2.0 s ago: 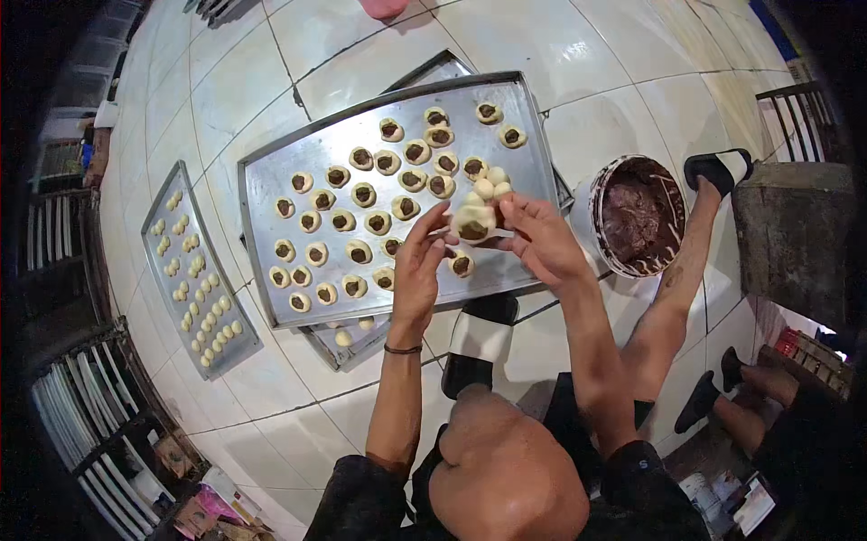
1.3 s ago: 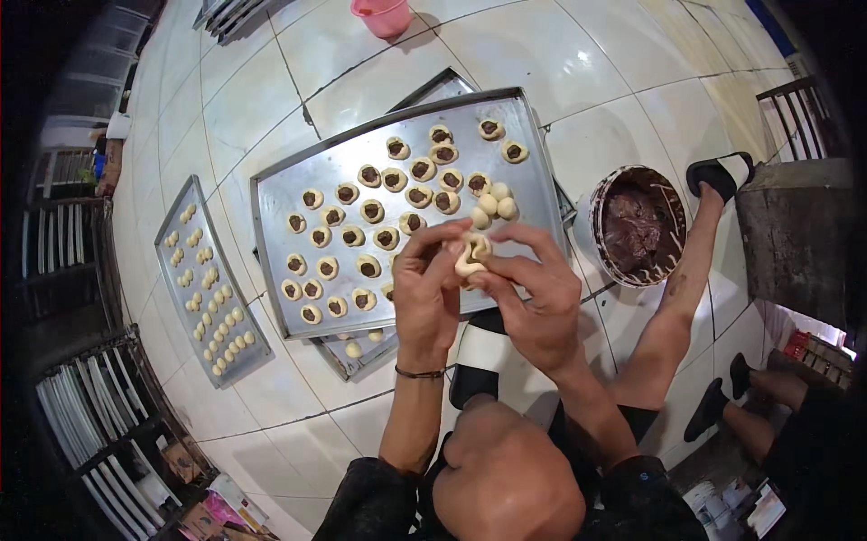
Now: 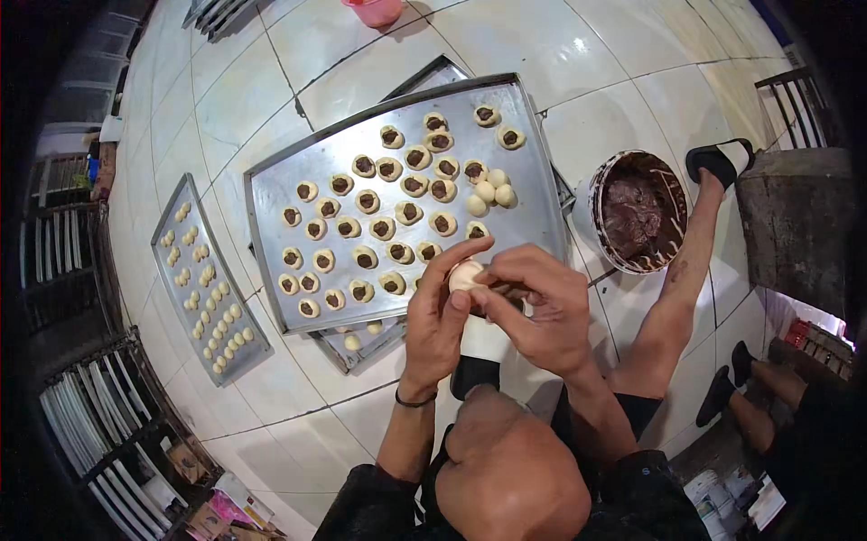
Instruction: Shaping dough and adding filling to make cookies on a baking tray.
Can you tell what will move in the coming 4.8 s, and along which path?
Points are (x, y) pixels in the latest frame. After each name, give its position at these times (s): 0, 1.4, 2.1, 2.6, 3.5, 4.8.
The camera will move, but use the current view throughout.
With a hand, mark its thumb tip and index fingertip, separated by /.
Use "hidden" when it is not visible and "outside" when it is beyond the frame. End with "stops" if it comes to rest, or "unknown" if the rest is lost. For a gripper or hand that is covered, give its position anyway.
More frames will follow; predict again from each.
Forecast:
chocolate-filled dough piece: (466, 277) (501, 210) (493, 210) stops
chocolate-filled dough piece: (474, 170) (474, 170) (474, 167) (425, 202) (474, 284) (491, 300)
left hand: (462, 284)/(478, 243) (472, 268)/(459, 228) (453, 270)/(448, 238) (422, 233)/(416, 195) (463, 291)/(475, 252) (489, 299)/(494, 269)
right hand: (482, 297)/(482, 276) (505, 206)/(516, 203) (477, 154)/(474, 154) (448, 220)/(444, 186) (490, 304)/(492, 270) (494, 304)/(501, 285)

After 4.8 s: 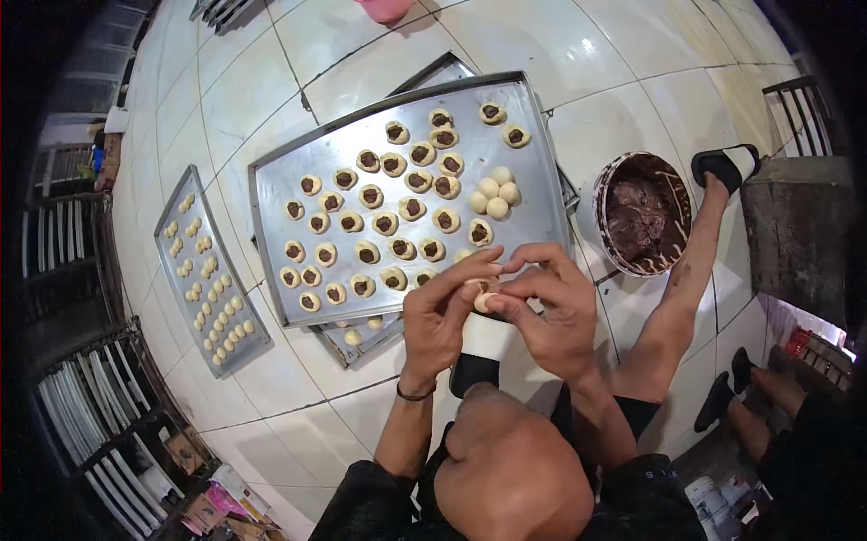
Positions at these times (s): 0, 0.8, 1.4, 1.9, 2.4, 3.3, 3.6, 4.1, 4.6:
chocolate-filled dough piece: (485, 296) (476, 284) (469, 276) (466, 274) (470, 274) (481, 175) (484, 174) (490, 169) (490, 169)
chocolate-filled dough piece: (451, 164) (451, 164) (451, 164) (451, 164) (451, 164) (451, 164) (448, 160) (450, 226) (484, 249)
left hand: (486, 296)/(492, 266) (500, 324)/(471, 238) (463, 278)/(480, 256) (462, 265)/(486, 260) (466, 266)/(480, 267) (437, 278)/(432, 254) (432, 271)/(433, 253) (419, 238)/(429, 227) (442, 259)/(454, 252)
right hand: (491, 301)/(498, 282) (491, 314)/(485, 300) (487, 296)/(480, 275) (486, 292)/(479, 267) (487, 287)/(478, 272) (489, 168)/(479, 157) (465, 151)/(463, 144) (468, 206)/(457, 210) (515, 242)/(503, 231)

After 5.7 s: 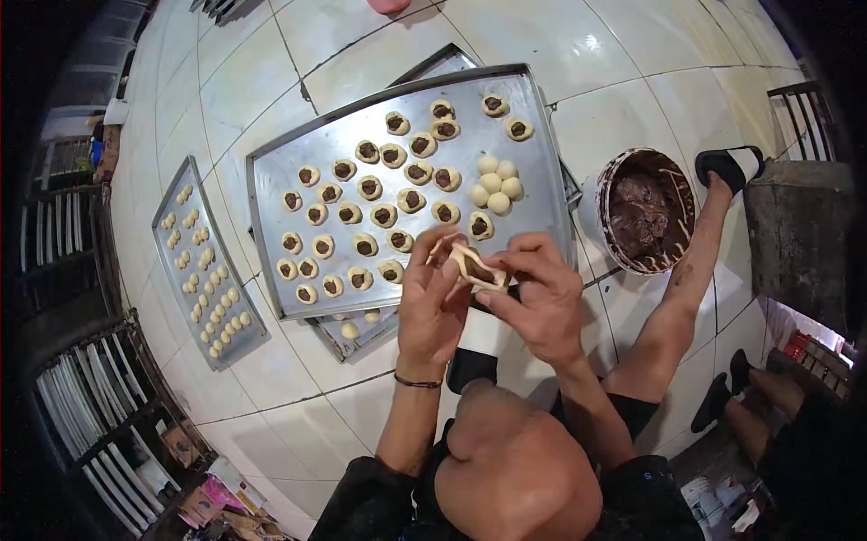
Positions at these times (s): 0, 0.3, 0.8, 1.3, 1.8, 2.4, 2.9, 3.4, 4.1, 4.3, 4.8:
chocolate-filled dough piece: (478, 268) (470, 266) (471, 281) (495, 288) (488, 298) (480, 279) (471, 276) (467, 272) (468, 178) stops
left hand: (456, 273)/(453, 238) (453, 265)/(437, 223) (457, 280)/(441, 227) (499, 292)/(461, 220) (486, 308)/(456, 215) (480, 280)/(485, 253) (468, 271)/(488, 260) (474, 274)/(487, 257) (438, 270)/(413, 237) (429, 275)/(415, 246) (449, 267)/(446, 239)
right hand: (481, 298)/(487, 268) (482, 295)/(488, 273) (484, 304)/(489, 293) (500, 292)/(502, 269) (488, 312)/(489, 296) (495, 293)/(493, 277) (490, 289)/(482, 267) (488, 273)/(479, 259) (471, 179)/(457, 169) (478, 175)/(467, 173) (509, 119)/(512, 119)

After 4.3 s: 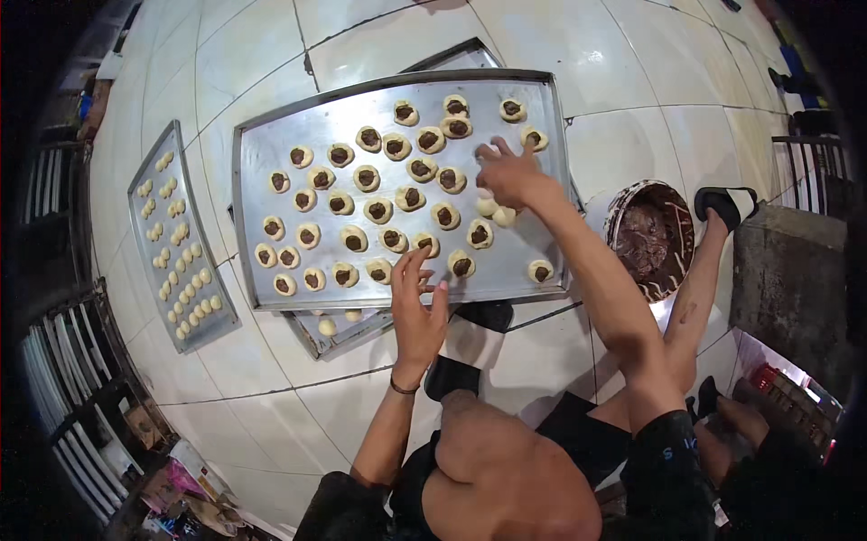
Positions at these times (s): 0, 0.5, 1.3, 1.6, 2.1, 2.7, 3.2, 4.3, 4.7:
chocolate-filled dough piece: (534, 138) (539, 138) (500, 293) (508, 285) (494, 310) (480, 303) (459, 307) (394, 232) (429, 233)
chocolate-filled dough piece: (425, 245) (425, 245) (425, 245) (425, 245) (425, 245) (425, 245) (425, 245) (433, 253) (491, 258)
left hand: (441, 285)/(431, 251) (469, 280)/(470, 249) (517, 316)/(521, 277) (519, 302)/(529, 270) (511, 315)/(521, 279) (470, 322)/(489, 263) (445, 316)/(464, 299) (397, 248)/(381, 227) (433, 244)/(431, 219)
right hand: (501, 178)/(487, 173) (542, 124)/(544, 124) (541, 344)/(554, 310) (565, 341)/(580, 322) (531, 353)/(542, 325) (494, 353)/(504, 331) (462, 338)/(462, 322) (440, 256)/(434, 244) (515, 267)/(506, 263)

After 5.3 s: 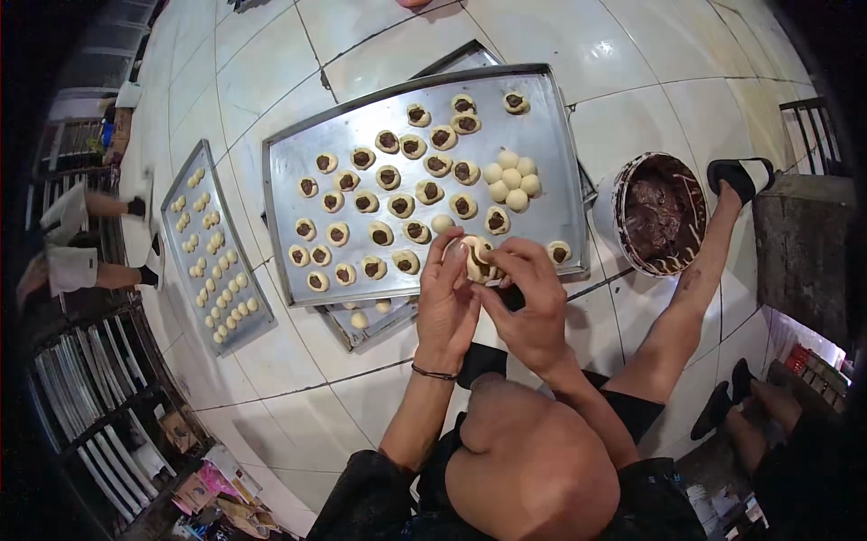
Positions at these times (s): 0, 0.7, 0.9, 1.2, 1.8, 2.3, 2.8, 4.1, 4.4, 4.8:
chocolate-filled dough piece: (477, 258) (475, 274) (482, 267) (472, 256) (465, 272) (457, 258) (409, 265) (442, 223) stops
chocolate-filled dough piece: (463, 206) (463, 206) (463, 206) (463, 206) (463, 206) (463, 206) hidden (486, 249) (494, 256) (492, 281)
left hand: (457, 251)/(462, 234) (460, 258)/(441, 207) (480, 259)/(459, 195) (424, 244)/(441, 179) (444, 273)/(464, 255) (444, 267)/(436, 241) (416, 274)/(402, 248) (483, 254)/(494, 225) (491, 239)/(514, 222) (512, 273)/(530, 244)
right hand: (479, 284)/(485, 265) (480, 285)/(487, 272) (494, 271)/(500, 253) (479, 277)/(480, 258) (459, 287)/(451, 268) (453, 265)/(451, 251) (434, 203)/(431, 191) (511, 277)/(515, 256) (528, 284)/(536, 259) (527, 306)/(535, 284)

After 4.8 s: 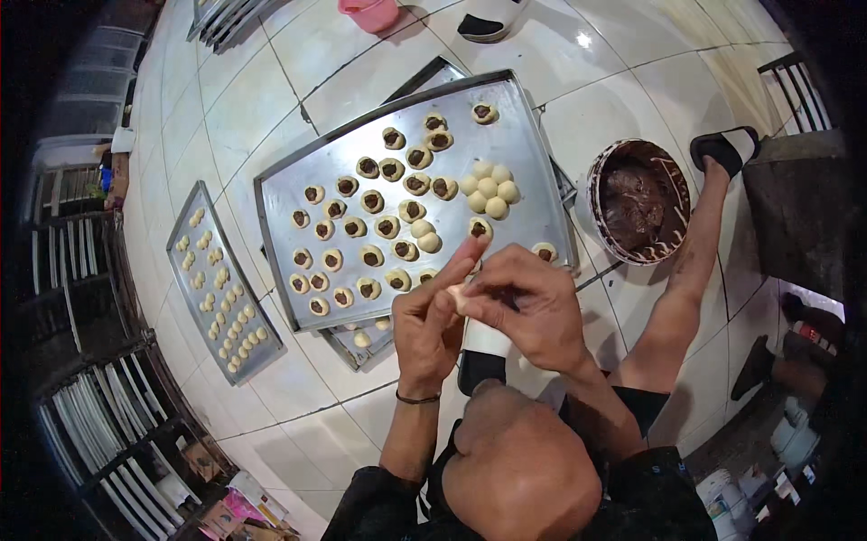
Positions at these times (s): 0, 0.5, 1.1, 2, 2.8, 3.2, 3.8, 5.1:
chocolate-filled dough piece: (458, 296) (461, 302) (438, 287) (416, 259) (434, 227) stops
chocolate-filled dough piece: (480, 229) (480, 229) (480, 229) (480, 229) (472, 229) (451, 244) (491, 254) (480, 280)
left hand: (455, 290)/(474, 261) (427, 328)/(463, 247) (420, 287)/(446, 267) (416, 273)/(400, 250) (412, 286)/(408, 267) (424, 265)/(422, 234) (452, 283)/(469, 240) (450, 272)/(474, 250)
right hand: (469, 319)/(473, 298) (467, 320)/(465, 306) (448, 300)/(442, 286) (418, 262)/(421, 245) (473, 233)/(467, 232) (458, 257)/(452, 230) (487, 284)/(491, 231) (480, 309)/(481, 292)

